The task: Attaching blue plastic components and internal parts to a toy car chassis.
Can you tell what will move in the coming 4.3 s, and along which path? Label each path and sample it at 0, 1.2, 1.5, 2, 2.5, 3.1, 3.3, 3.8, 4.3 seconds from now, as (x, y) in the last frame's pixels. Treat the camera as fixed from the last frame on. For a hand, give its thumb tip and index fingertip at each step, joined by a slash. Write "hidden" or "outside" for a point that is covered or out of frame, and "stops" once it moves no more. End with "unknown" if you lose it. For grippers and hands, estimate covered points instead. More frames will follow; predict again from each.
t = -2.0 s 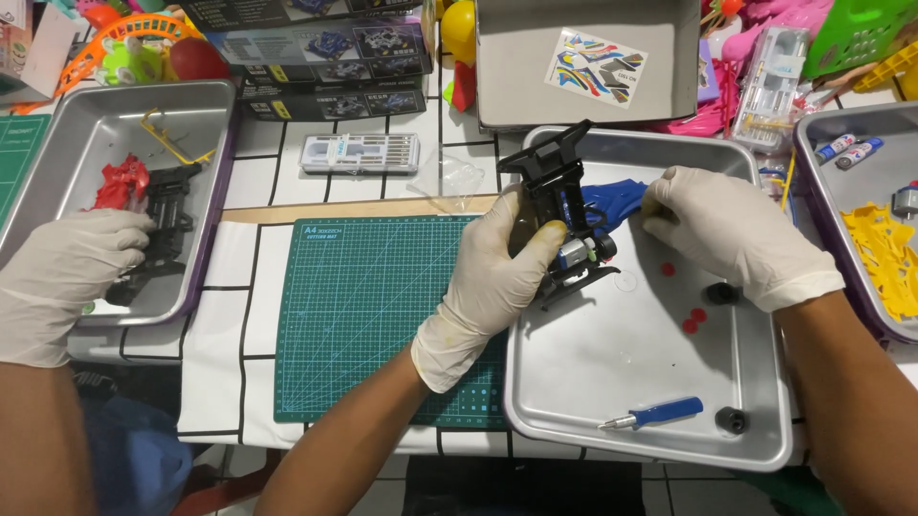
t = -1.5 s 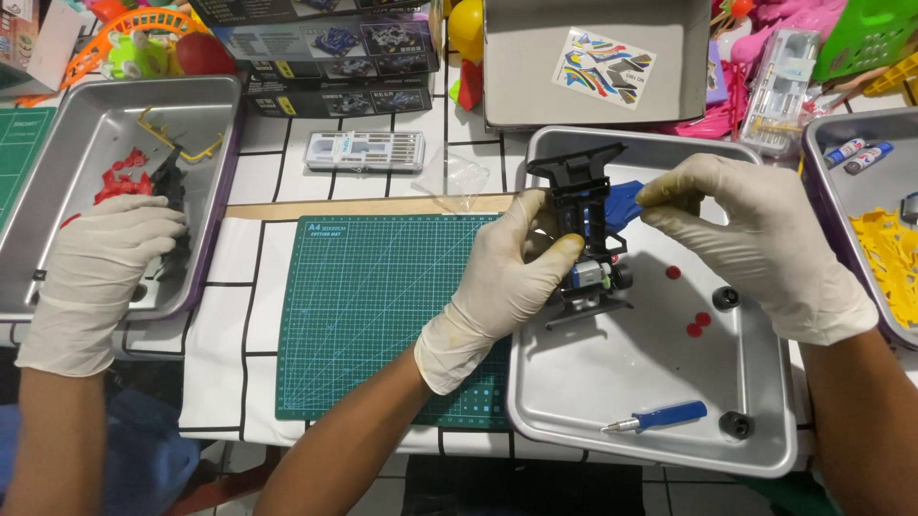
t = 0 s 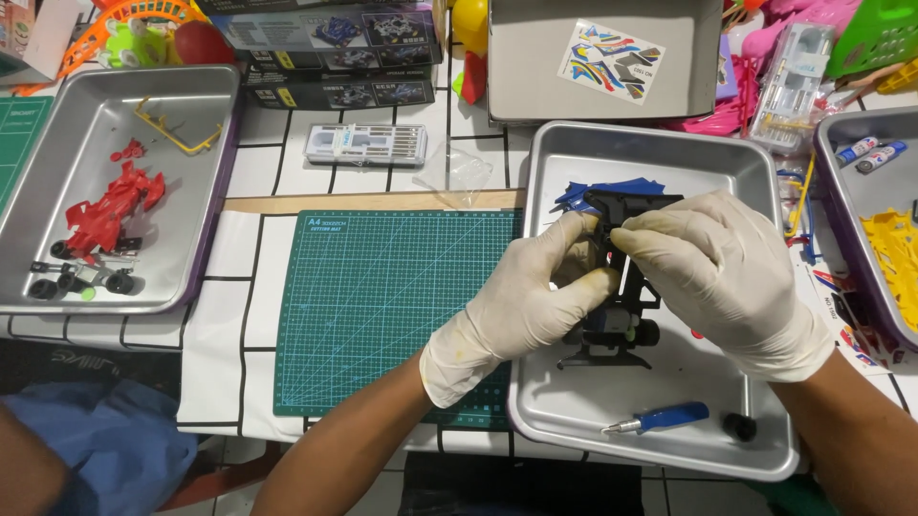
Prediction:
black toy car chassis: (620, 277) (600, 274) stops
left hand: (607, 277)/(614, 234) (587, 246)/(592, 244) (584, 244)/(580, 251) (589, 254)/(597, 241) (589, 248)/(596, 237) (590, 257)/(605, 233) (584, 256)/(606, 217) (578, 265)/(596, 238) (579, 257)/(594, 213)
right hand: (638, 235)/(621, 227) (616, 238)/(606, 229) (663, 223)/(665, 193) (627, 248)/(649, 162) (627, 246)/(638, 166) (622, 247)/(640, 177) (616, 253)/(634, 184) (611, 263)/(630, 196) (622, 251)/(653, 189)

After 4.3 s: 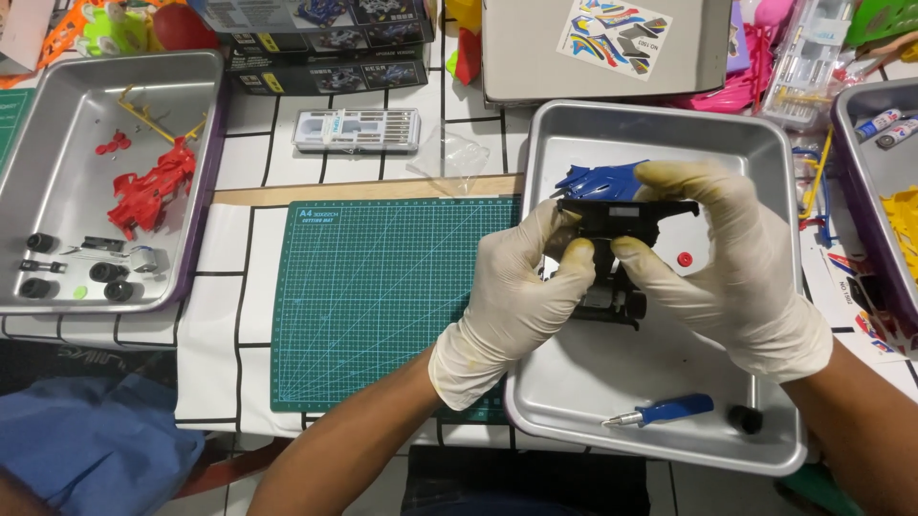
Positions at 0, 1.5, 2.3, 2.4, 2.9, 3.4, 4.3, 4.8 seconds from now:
black toy car chassis: (607, 261) (619, 257) (615, 265) (613, 265) (617, 264) (631, 274) (621, 286) (626, 276)
thin metal axle rod: hidden hidden (625, 211) (626, 213) (627, 212) (636, 227) (625, 234) (629, 233)
left hand: (579, 246)/(595, 199) (605, 248)/(605, 213) (584, 223)/(589, 196) (586, 222)/(595, 193) (587, 224)/(594, 193) (590, 240)/(592, 204) (588, 236)/(601, 168) (598, 240)/(600, 161)
right hand: (625, 238)/(658, 171) (666, 199)/(652, 197) (684, 196)/(698, 203) (681, 194)/(679, 200) (697, 181)/(675, 190) (709, 199)/(690, 209) (688, 208)/(678, 205) (695, 204)/(675, 215)

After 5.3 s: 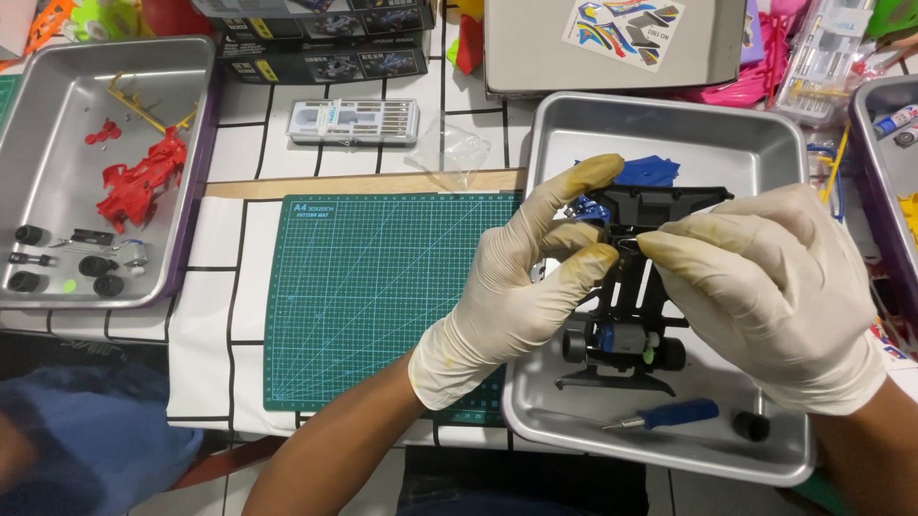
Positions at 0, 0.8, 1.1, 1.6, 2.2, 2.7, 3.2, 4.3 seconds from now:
black toy car chassis: (633, 284) (624, 278) (623, 276) (620, 273) (627, 265) (617, 270) stops
left hand: (609, 252)/(606, 161) (602, 245)/(600, 158) (602, 245)/(602, 161) (605, 251)/(598, 169) (602, 246)/(592, 174) (589, 246)/(589, 177) (590, 241)/(583, 178) (588, 244)/(582, 189)
right hand: (659, 242)/(656, 233) (654, 230)/(622, 234) (674, 244)/(637, 227) (643, 233)/(639, 230) (647, 228)/(637, 227) (632, 230)/(628, 229) (633, 232)/(639, 231) (641, 229)/(646, 230)

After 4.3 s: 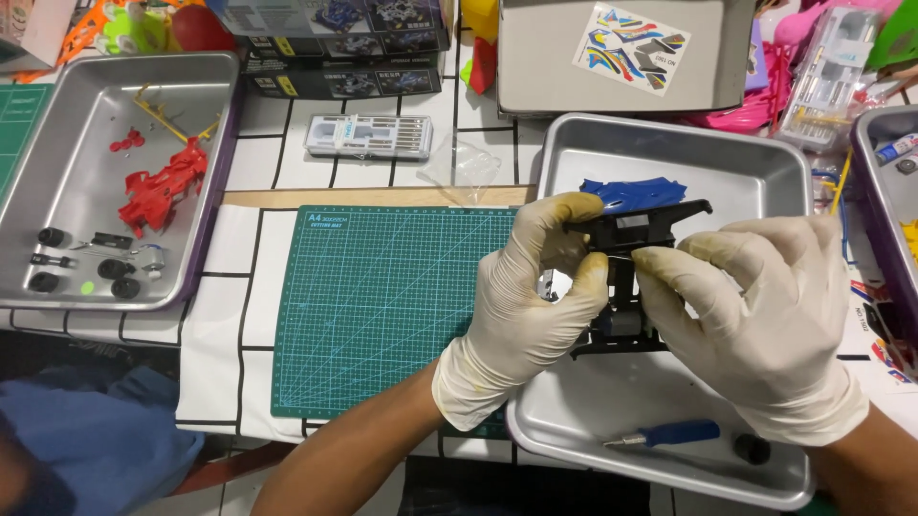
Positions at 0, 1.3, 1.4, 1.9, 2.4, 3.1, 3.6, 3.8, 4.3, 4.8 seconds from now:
black toy car chassis: (624, 281) (624, 292) (625, 292) (624, 300) (624, 294) (607, 290) (609, 293) (606, 291) (565, 240) (495, 197)
left hand: (596, 261)/(591, 208) (600, 263)/(604, 207) (603, 265)/(603, 208) (605, 264)/(610, 204) (595, 265)/(607, 196) (576, 255)/(588, 199) (586, 261)/(602, 206) (579, 261)/(592, 212) (521, 216)/(513, 168) (441, 178)/(417, 129)
right hand: (648, 247)/(652, 249) (649, 249)/(639, 240) (657, 252)/(653, 236) (638, 266)/(627, 255) (648, 256)/(622, 252) (648, 263)/(625, 255) (632, 262)/(613, 259) (651, 264)/(646, 250) (723, 179)/(729, 169) (653, 237)/(629, 185)

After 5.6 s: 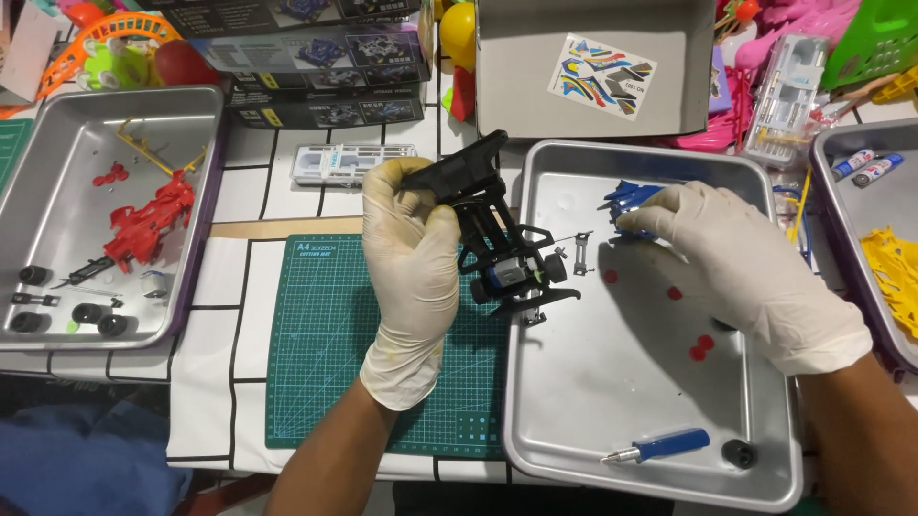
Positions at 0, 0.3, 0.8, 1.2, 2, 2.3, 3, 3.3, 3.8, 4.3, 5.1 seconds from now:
black toy car chassis: (492, 229) (497, 231) (509, 250) (503, 241) (510, 238) (507, 240) (533, 252) (551, 266) (567, 265) (573, 274) (578, 282)
blue plastic car body shell: (638, 208) (625, 231) stops
small black plastic piece: hidden hidden hidden hidden hidden hidden hidden (617, 212) (589, 226) (579, 236) hidden
left hand: (445, 215)/(427, 169) (449, 210)/(428, 169) (473, 231)/(457, 183) (461, 223)/(451, 175) (472, 220)/(463, 171) (468, 223)/(462, 174) (496, 226)/(492, 180) (514, 237)/(509, 198) (539, 245)/(529, 212) (547, 259)/(539, 225) (555, 265)/(548, 228)
right hand: (643, 253)/(627, 220) (605, 258)/(591, 245) (586, 271)/(560, 259) (584, 279)/(587, 268) (592, 271)/(595, 270) (611, 263)/(589, 257) (608, 271)/(615, 260) (631, 216)/(638, 196) (608, 232)/(599, 221) (597, 238)/(588, 233) (590, 246)/(594, 242)

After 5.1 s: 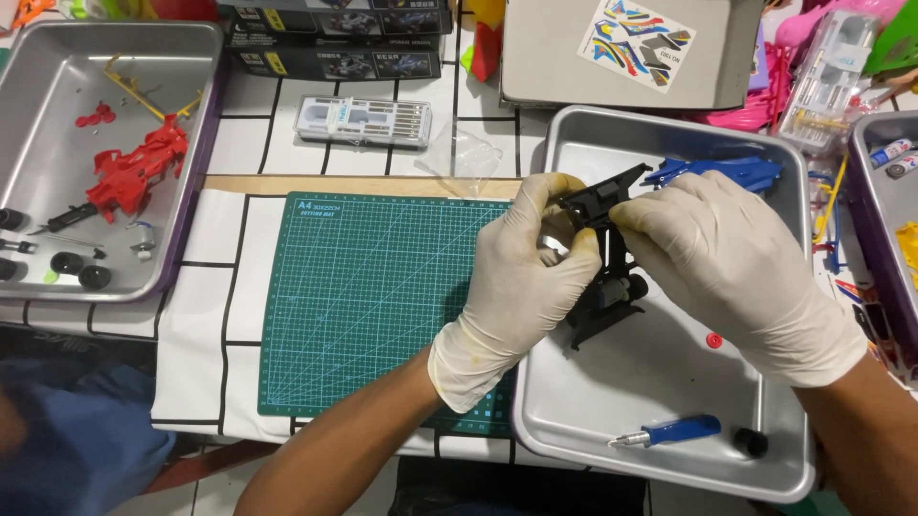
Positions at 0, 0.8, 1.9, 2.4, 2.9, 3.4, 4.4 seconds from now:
left hand: (584, 236)/(580, 194) (588, 234)/(583, 197) (585, 233)/(581, 198) (586, 232)/(583, 195) (587, 230)/(583, 193) (574, 219)/(571, 175) (584, 233)/(588, 185)
right hand: (624, 217)/(631, 212) (634, 210)/(637, 214) (628, 214)/(638, 189) (628, 198)/(639, 202) (626, 197)/(632, 202) (662, 180)/(670, 157) (638, 228)/(631, 143)

